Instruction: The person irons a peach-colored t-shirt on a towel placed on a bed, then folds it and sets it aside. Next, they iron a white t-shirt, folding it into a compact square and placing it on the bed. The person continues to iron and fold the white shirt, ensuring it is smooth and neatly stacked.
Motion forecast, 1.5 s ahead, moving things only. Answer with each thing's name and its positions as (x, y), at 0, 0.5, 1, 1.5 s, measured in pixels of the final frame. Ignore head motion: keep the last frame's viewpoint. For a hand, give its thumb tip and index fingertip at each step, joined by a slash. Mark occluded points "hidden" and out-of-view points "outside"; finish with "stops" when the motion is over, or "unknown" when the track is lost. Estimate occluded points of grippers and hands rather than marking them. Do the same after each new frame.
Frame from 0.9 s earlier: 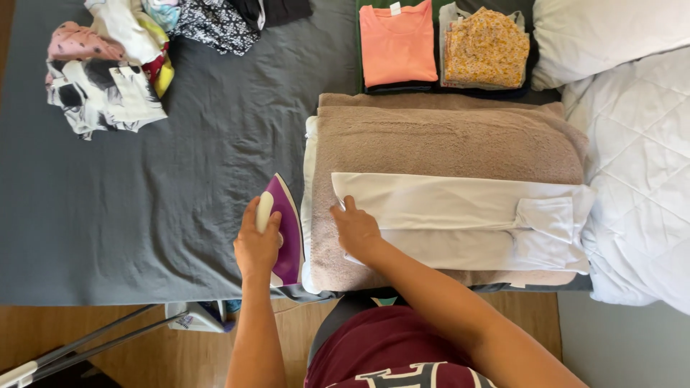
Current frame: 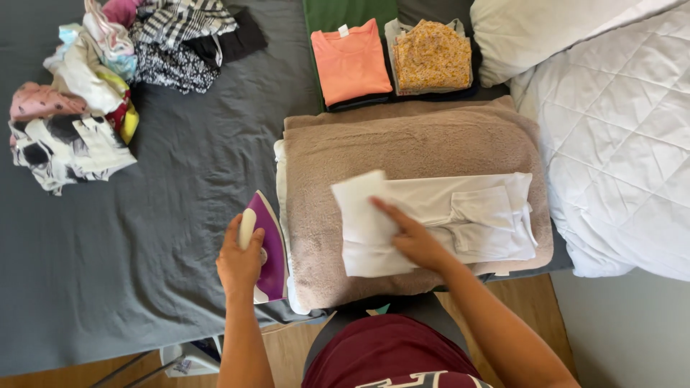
purple and white iron: (264, 248) (293, 231) (297, 219) (382, 210)
white t-shirt: (433, 223) (446, 223) (451, 224) (454, 224)
left hand: (262, 230)/(243, 218) (296, 214)/(277, 196) (306, 206)/(287, 184) (408, 221)/(421, 203)
right hand: (399, 242)/(373, 200) (442, 245)/(431, 201) (412, 243)/(411, 214) (372, 294)/(363, 265)

